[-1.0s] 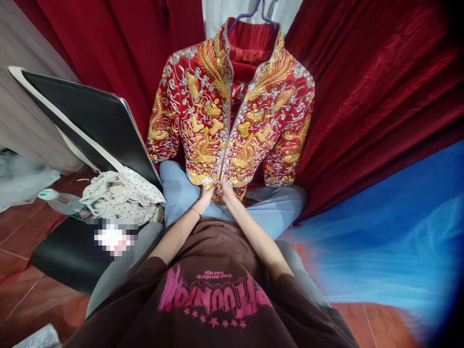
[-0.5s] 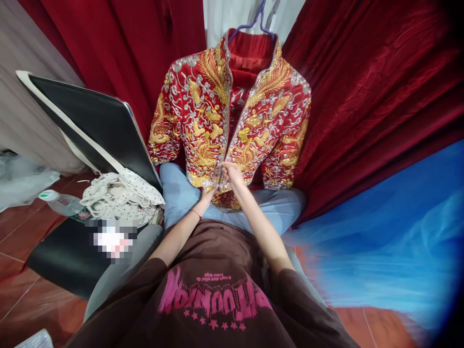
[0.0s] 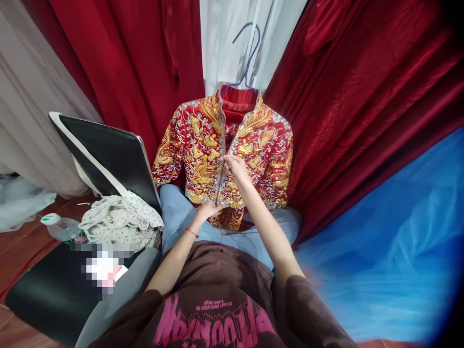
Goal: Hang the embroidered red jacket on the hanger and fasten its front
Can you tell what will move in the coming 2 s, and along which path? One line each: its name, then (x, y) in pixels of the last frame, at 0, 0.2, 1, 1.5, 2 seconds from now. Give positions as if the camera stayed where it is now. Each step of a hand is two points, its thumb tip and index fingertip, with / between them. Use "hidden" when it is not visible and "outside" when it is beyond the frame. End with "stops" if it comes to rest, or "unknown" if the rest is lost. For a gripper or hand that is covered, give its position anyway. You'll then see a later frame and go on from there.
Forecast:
left hand: (223, 197)/(218, 201) (223, 169)/(221, 167) (227, 166)/(222, 164) (227, 169)/(223, 167) (226, 162)/(223, 161)
right hand: (223, 153)/(223, 159) (222, 155)/(223, 160) (227, 128)/(229, 135) (230, 131)/(232, 144) (230, 126)/(231, 139)

